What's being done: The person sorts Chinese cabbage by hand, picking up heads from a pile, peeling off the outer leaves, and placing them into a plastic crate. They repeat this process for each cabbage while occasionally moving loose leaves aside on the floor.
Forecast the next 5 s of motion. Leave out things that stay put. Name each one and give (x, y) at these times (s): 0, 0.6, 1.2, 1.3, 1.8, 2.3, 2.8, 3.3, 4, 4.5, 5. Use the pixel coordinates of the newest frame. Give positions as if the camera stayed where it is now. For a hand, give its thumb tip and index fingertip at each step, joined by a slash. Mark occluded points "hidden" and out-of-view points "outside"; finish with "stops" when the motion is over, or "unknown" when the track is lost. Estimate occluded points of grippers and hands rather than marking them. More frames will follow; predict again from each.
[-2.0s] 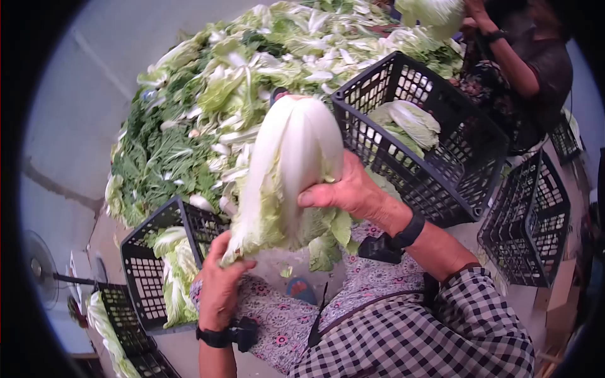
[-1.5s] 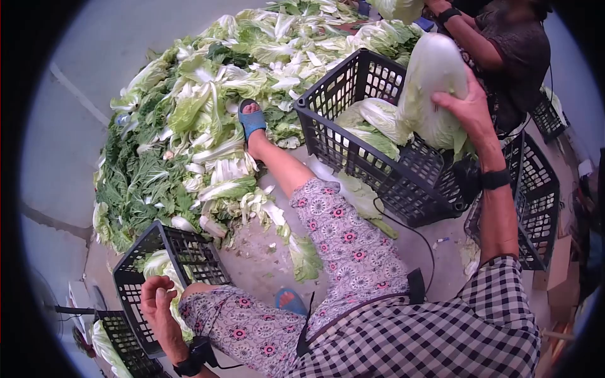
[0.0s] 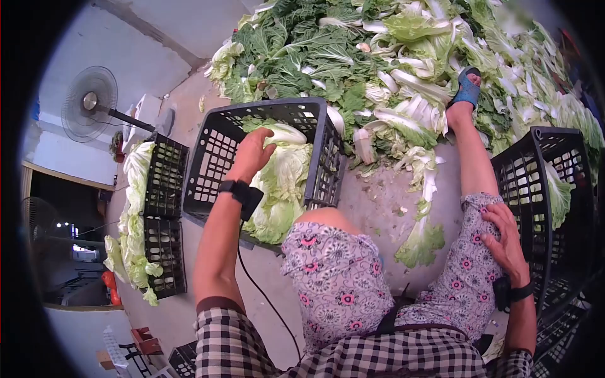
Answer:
slim Chinese cabbage: (279, 135) (283, 136) (256, 130) (289, 131) (547, 234) (586, 213) hidden hidden hidden hidden hidden
large leafy Chinese cabbage: (281, 184) (281, 184) (281, 184) (281, 184) (281, 184) (281, 184) (281, 184) (281, 184) (285, 176) (278, 167) (218, 111)
left hand: (274, 147)/(271, 135) (277, 145)/(278, 131) (217, 132)/(223, 125) (234, 129)/(246, 111) (474, 269)/(475, 206) (445, 253)/(441, 211) (335, 208)/(334, 176) (269, 154)/(262, 142) (269, 132)/(254, 140) (254, 137)/(232, 137) (195, 117)/(131, 108)
right hand: (485, 238)/(488, 217) (486, 228)/(488, 213) (484, 239)/(493, 203) (486, 244)/(503, 188) (543, 270)/(563, 215) (584, 220)/(600, 199) (567, 226)/(572, 206) (484, 249)/(489, 225) (488, 233)/(491, 218) (490, 227)/(493, 217) (485, 243)/(495, 212)

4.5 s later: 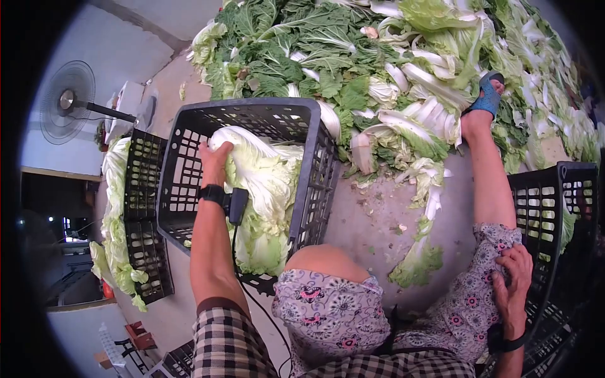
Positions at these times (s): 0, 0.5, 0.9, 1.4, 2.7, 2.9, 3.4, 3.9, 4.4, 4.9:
large leafy Chinese cabbage: (260, 180) (159, 165) (549, 346) (535, 337) hidden (571, 260) (561, 245) stops
Chinese cabbage with crinkled leaves: hidden hidden hidden hidden hidden hidden hidden hidden (234, 250) (254, 220)
left hand: (231, 145)/(207, 141) (120, 185)/(53, 177) unknown
right hand: (498, 275)/(503, 264) (490, 291)/(507, 260) unknown

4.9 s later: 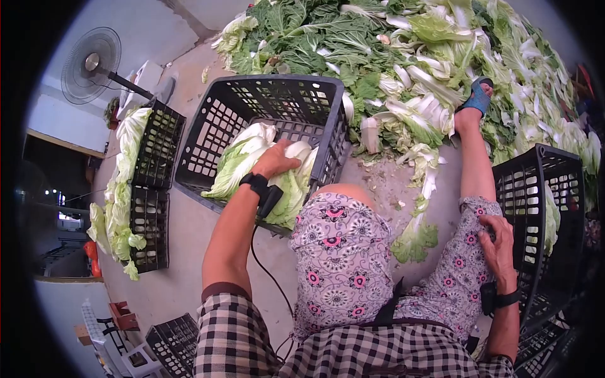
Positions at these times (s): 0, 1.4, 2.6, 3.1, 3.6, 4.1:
Chinese cabbage with crinkled leaves: (274, 178) (463, 234) (569, 210) hidden hidden hidden
left hand: (298, 162)/(287, 143) (507, 262)/(498, 178) (413, 220)/(406, 182) (291, 164)/(292, 144) (278, 148)/(275, 137) (263, 173)/(249, 157)
right hand: (483, 234)/(485, 219) (479, 300)/(508, 226) (564, 243)/(571, 230) (538, 263)/(543, 236) (478, 258)/(485, 236) (476, 252)/(482, 231)

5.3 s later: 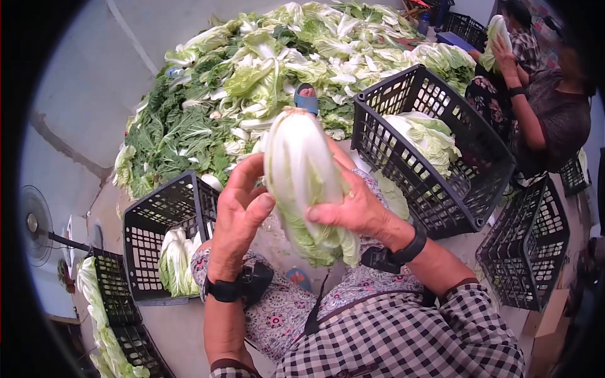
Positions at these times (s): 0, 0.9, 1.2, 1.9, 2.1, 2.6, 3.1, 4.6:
white-ribbed Chinese cabbage: (307, 187) (294, 197) (286, 195) (326, 163) (406, 119) (437, 137) (412, 132) hidden
left hand: (284, 197)/(275, 160) (281, 200)/(271, 168) (272, 196)/(263, 166) (282, 198)/(273, 172) (282, 199)/(280, 182) (288, 205)/(288, 191) (291, 208)/(291, 194) (168, 245)/(167, 243)
right hand: (306, 218)/(302, 156) (305, 204)/(301, 173) (305, 202)/(305, 171) (338, 186)/(342, 143) (411, 143)/(420, 107) (446, 148)/(448, 119) (415, 148)/(415, 127) (347, 211)/(338, 193)

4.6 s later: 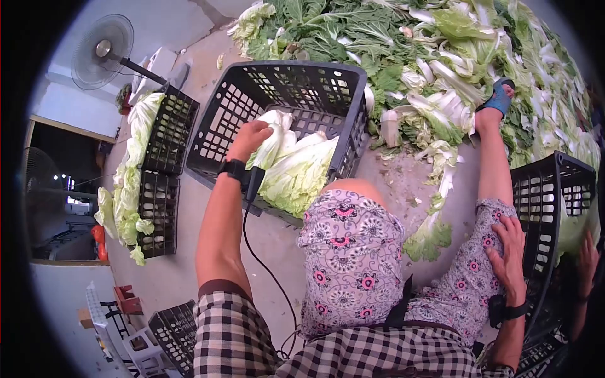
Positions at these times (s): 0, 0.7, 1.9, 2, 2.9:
pale green Chinese cabbage: (301, 173) (315, 174) (543, 286) (544, 254) (568, 225)
left hand: (275, 132)/(272, 127) (341, 148)/(337, 135) (558, 340)/(573, 201) (546, 280)/(540, 180) (506, 196)/(494, 175)
right hand: (492, 251)/(498, 229) (491, 247)/(496, 227) (487, 307)/(532, 244) (513, 296)/(552, 242) (569, 242)/(581, 231)

